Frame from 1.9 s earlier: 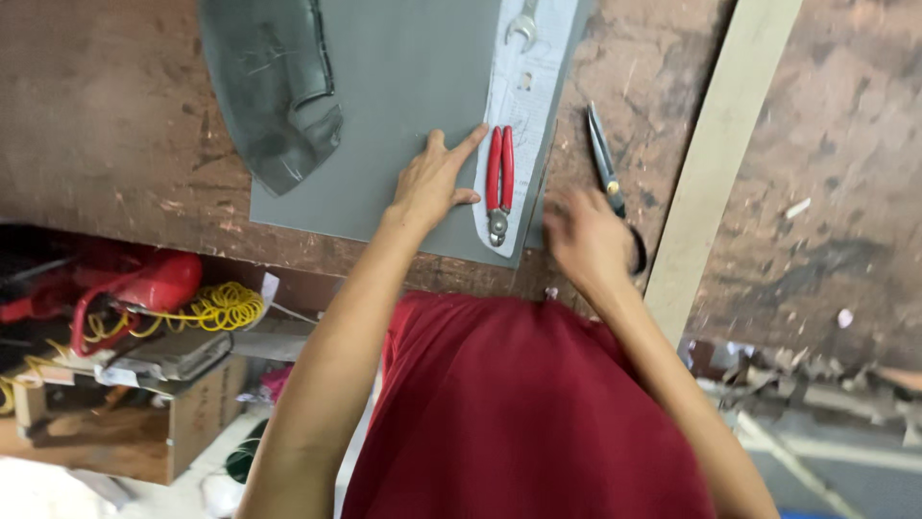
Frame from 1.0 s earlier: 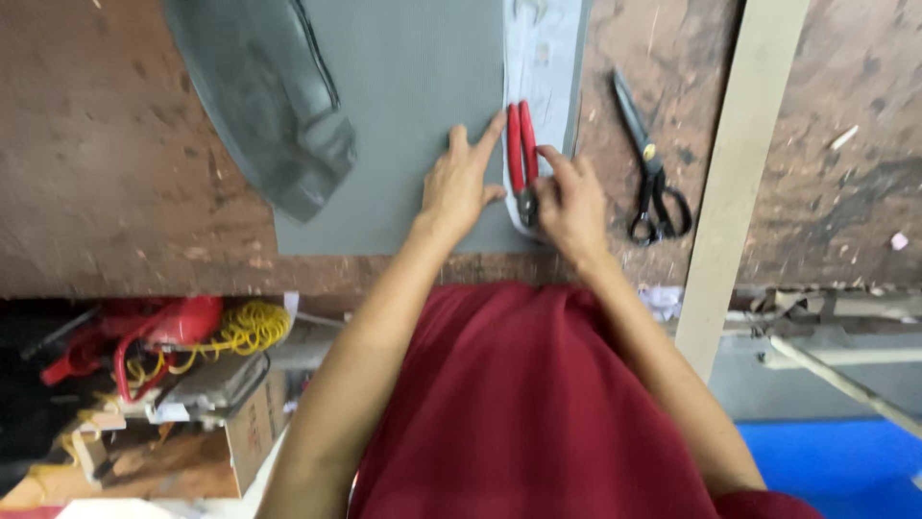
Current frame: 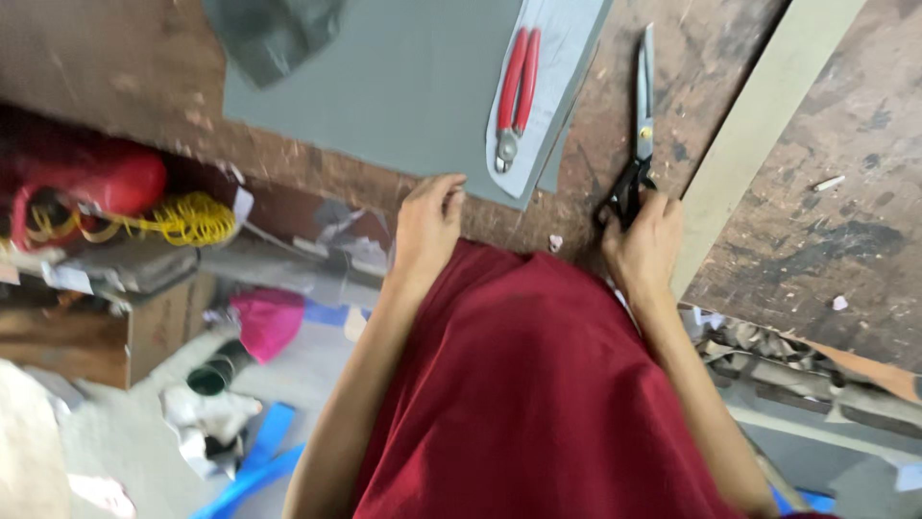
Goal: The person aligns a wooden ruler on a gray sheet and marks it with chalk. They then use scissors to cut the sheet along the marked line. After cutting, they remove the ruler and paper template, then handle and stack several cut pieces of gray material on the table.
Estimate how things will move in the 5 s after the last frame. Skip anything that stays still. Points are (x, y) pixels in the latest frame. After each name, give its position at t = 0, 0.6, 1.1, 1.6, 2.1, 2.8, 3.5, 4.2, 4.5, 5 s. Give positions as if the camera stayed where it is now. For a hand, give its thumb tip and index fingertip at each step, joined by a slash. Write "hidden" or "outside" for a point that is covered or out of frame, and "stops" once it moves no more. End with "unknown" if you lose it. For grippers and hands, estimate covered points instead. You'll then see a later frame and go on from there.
black tailor's scissors: (641, 144) (647, 236) (599, 252) (591, 244) (585, 241) (573, 245) (550, 256) (525, 259) (507, 255) (483, 252)
left hand: (458, 194)/(461, 178) (506, 178)/(487, 136) (507, 183)/(487, 135) (507, 183)/(487, 129) (503, 181)/(488, 134) (475, 174)/(471, 140) (452, 176)/(458, 140) (451, 180)/(459, 142) (446, 180)/(458, 143) (444, 181)/(443, 131)
right hand: (615, 218)/(645, 192) (674, 289)/(659, 280) (660, 294)/(640, 274) (650, 288)/(634, 266) (656, 286)/(631, 261) (643, 291)/(613, 263) (585, 310)/(577, 292) (544, 321)/(539, 301) (518, 318)/(516, 297) (481, 312)/(480, 294)

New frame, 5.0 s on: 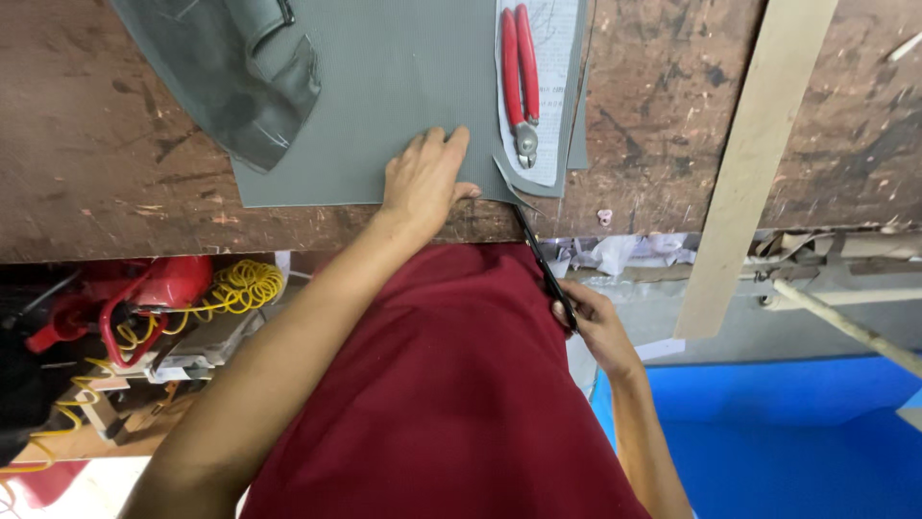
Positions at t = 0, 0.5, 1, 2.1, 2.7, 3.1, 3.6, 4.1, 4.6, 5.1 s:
black tailor's scissors: (536, 248) (517, 232) (504, 219) (490, 175) (491, 143) (492, 127) (492, 109) (490, 93) (490, 54) (489, 21)
left hand: (474, 191)/(458, 143) (473, 195)/(455, 150) (472, 193)/(459, 149) (464, 193)/(460, 152) (418, 82)/(418, 78) outside outside outside outside outside
right hand: (552, 305)/(543, 286) (525, 296)/(519, 276) (509, 280)/(502, 263) (491, 240)/(487, 222) (493, 219)/(487, 198) (489, 202)/(485, 184) (491, 183)/(486, 169) (488, 160)/(482, 147) (487, 128)/(480, 119) (484, 100)/(478, 92)

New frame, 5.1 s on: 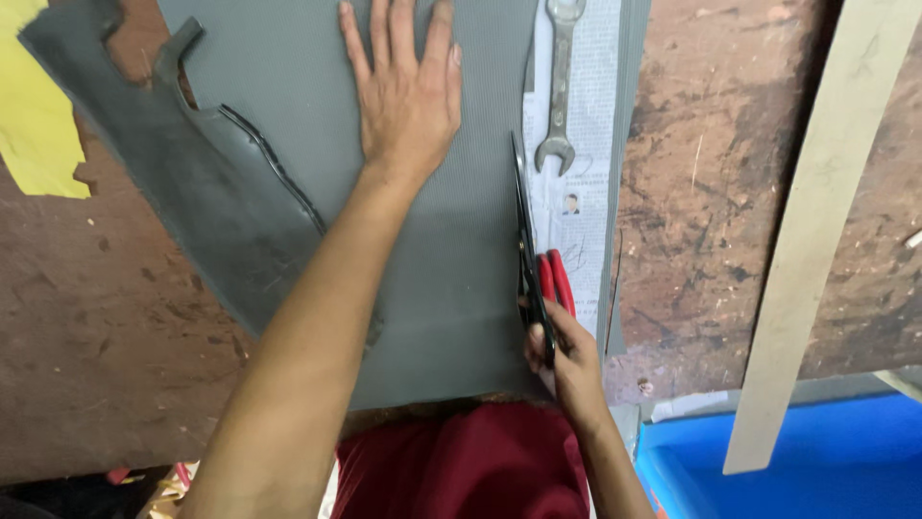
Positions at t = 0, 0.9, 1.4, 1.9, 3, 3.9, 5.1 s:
black tailor's scissors: (527, 249) (515, 209) (508, 183) (506, 151) (507, 92) (520, 50) outside
left hand: (457, 48)/outside (453, 56)/(441, 10) (452, 56)/(442, 9) (451, 58)/(441, 10) (449, 57)/(438, 9) (448, 56)/(437, 10) outside
right hand: (531, 328)/(522, 305) (512, 287)/(501, 266) (500, 260)/(485, 243) (493, 231)/(480, 216) (484, 174)/(477, 163) (500, 132)/(488, 127) (811, 21)/(751, 55)

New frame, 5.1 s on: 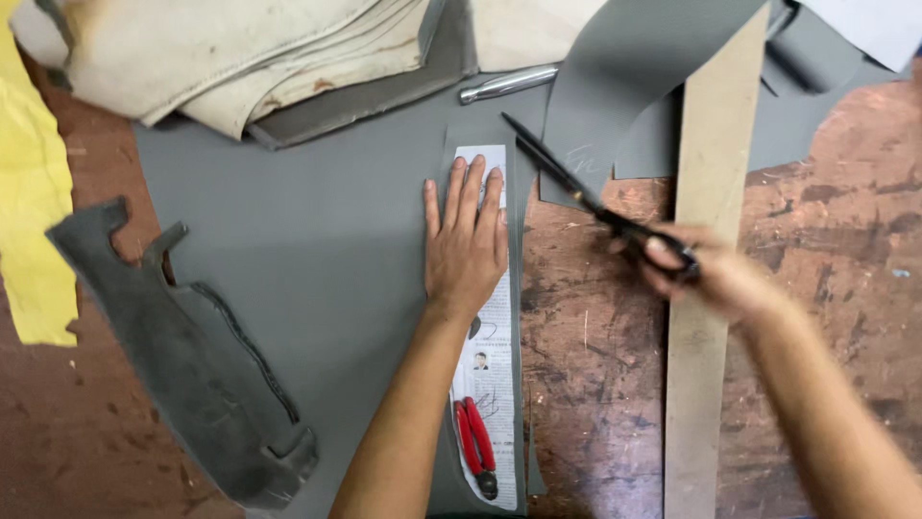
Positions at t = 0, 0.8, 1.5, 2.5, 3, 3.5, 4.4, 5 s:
black tailor's scissors: (598, 206) (628, 164) (531, 237) (640, 126) (626, 120) (606, 114) (630, 130) (768, 370)
steel open-end wrench: (474, 326) (474, 326) (474, 326) (474, 326) (474, 326) (474, 326) (474, 326) (466, 244)
left hand: (503, 216)/(494, 172) (506, 219)/(500, 174) (506, 216)/(501, 172) (510, 215)/(503, 172) (512, 215)/(506, 172) (512, 217)/(504, 175) (508, 211)/(500, 172) (480, 260)/(463, 224)
right hand: (645, 247)/(619, 254) (729, 201)/(685, 180) (538, 307)/(521, 294) (740, 136)/(701, 129) (716, 139)/(692, 131) (683, 131)/(673, 110) (710, 159)/(691, 136) (752, 430)/(766, 415)

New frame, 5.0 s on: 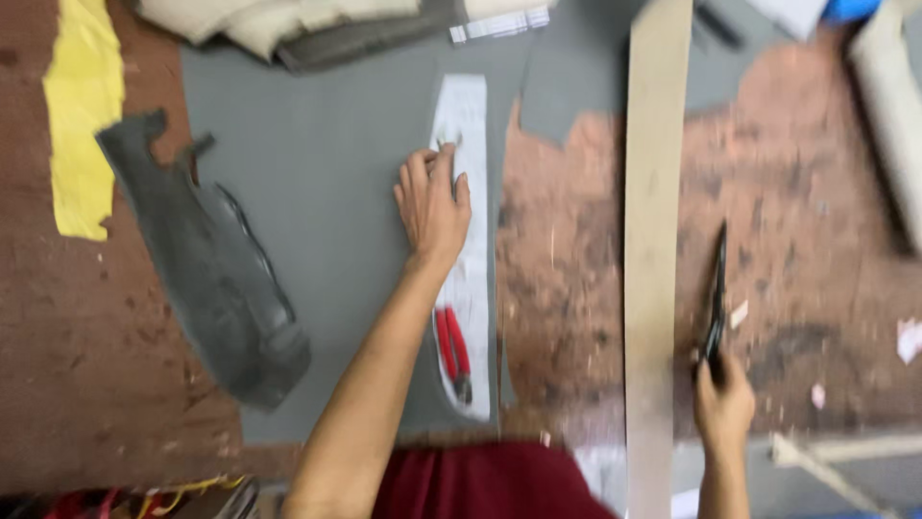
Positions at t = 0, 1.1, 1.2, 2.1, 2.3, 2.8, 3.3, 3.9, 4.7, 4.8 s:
red-handled pliers: (454, 352) (446, 336) (446, 340) (583, 387) (582, 396) stops
steel open-end wrench: (448, 148) (312, 313) (294, 355) (315, 355) stops
white printed paper template: (468, 252) (468, 252) (468, 252) (525, 440) (546, 434) (543, 232) (543, 232) (498, 231) (435, 264) (435, 264)
long gray cut strip: (491, 252) (491, 252) (491, 252) (570, 409) (693, 381) (539, 285) stops
small white chalk stick: (739, 314) (739, 314) (739, 314) (739, 314) (739, 314) (739, 314) (745, 314) (751, 314) (512, 330) (509, 323)
left hand: (462, 181)/(448, 149) (310, 316)/(303, 300) (367, 310)/(363, 283) (520, 434)/(557, 406) (568, 402)/(603, 308) (476, 255)/(438, 206) (523, 279)/(482, 245) (468, 244)/(442, 207) (489, 362)/(516, 281) (491, 362)/(517, 282)
right hand: (701, 357)/(715, 345) (437, 363)/(465, 343) (444, 366)/(468, 343) (576, 437)/(605, 422) (598, 422)/(607, 414) (735, 339)/(747, 328) (731, 264)/(742, 271) (741, 309)/(747, 313) (514, 336)/(519, 327) (514, 331)/(516, 324)

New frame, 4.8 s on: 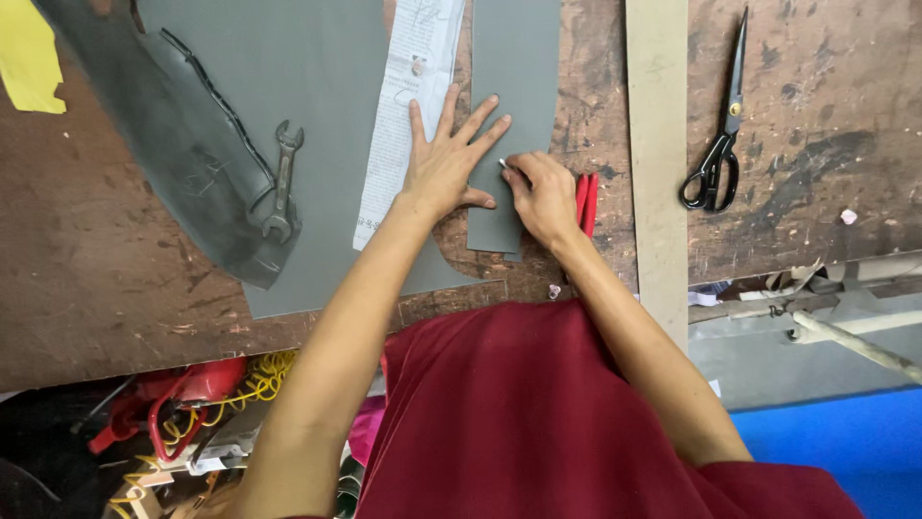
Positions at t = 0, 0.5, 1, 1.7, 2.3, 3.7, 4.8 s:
white printed paper template: (413, 87) (413, 87) (413, 87) (413, 87) (413, 87) hidden (447, 129)
long gray cut strip: (514, 89) (514, 89) (514, 89) (514, 89) (514, 89) outside hidden
small white chalk stick: (503, 163) (515, 161) (516, 177) (556, 191) hidden hidden (572, 135)
left hand: (489, 215)/(509, 118) (490, 215)/(510, 118) (489, 214)/(509, 118) (528, 197)/(545, 97) (531, 215)/(555, 122) outside (464, 195)/(453, 190)
right hand: (509, 172)/(511, 164) (517, 169)/(518, 166) (520, 183)/(522, 182) (564, 199)/(564, 193) (573, 185)/(573, 182) (570, 204)/(594, 193) (569, 138)/(563, 120)

